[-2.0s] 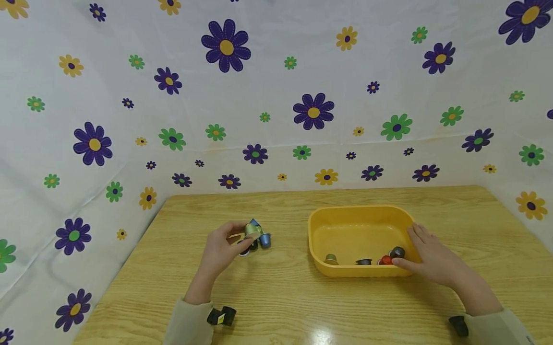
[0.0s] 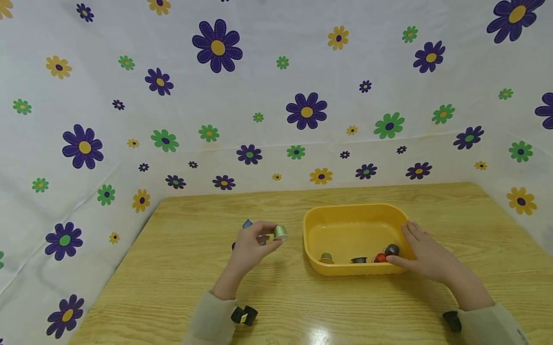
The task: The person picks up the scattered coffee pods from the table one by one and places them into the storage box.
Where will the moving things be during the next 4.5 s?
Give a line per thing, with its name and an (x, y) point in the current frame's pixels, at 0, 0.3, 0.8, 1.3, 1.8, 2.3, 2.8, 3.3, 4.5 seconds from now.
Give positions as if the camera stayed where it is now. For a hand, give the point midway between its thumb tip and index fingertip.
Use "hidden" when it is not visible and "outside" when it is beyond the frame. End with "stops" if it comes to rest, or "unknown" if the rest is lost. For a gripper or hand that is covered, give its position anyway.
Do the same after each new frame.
light green coffee pod: (280, 232) (285, 232) (297, 231) (308, 230) (318, 229) (327, 227) (328, 230) (329, 232) (339, 231)
left hand: (271, 230) (277, 229) (287, 229) (296, 229) (307, 229) (316, 228) (317, 230) stops

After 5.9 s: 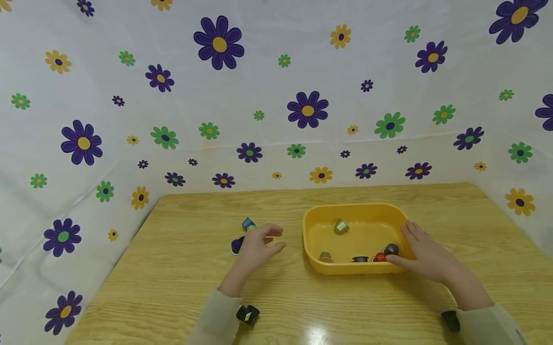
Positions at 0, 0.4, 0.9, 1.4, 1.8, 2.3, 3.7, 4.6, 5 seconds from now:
left hand: (276, 232) (262, 235) (245, 237) (235, 229) (234, 227) (234, 230) (234, 242) stops

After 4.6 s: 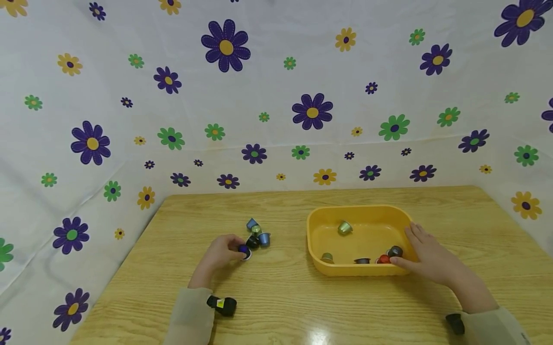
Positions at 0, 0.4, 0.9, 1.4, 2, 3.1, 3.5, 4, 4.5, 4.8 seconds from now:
dark purple coffee pod: (245, 252) (245, 249) (244, 246) (242, 241) (246, 241) (284, 234) (300, 231) (318, 229) (324, 231) (325, 231)
left hand: (239, 245) (239, 242) (238, 239) (237, 235) (240, 235) (277, 228) (293, 226) (309, 225) (314, 226) (315, 226)

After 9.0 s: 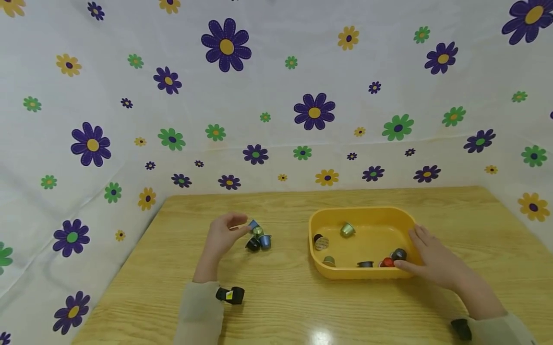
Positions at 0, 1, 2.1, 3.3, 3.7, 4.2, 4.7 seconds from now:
left hand: (242, 219) (242, 221) (245, 225) (246, 231) (248, 235) (252, 241) (253, 246)

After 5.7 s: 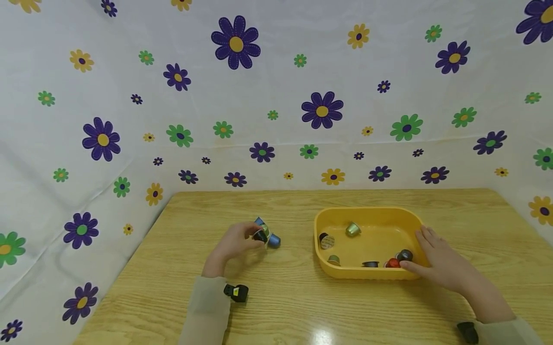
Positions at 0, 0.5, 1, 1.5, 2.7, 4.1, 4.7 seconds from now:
black coffee pod: (260, 236) (260, 222) (265, 220) (279, 220) (290, 223) (312, 227) (332, 228)
left hand: (257, 233) (256, 220) (260, 218) (274, 218) (284, 221) (305, 224) (323, 227)

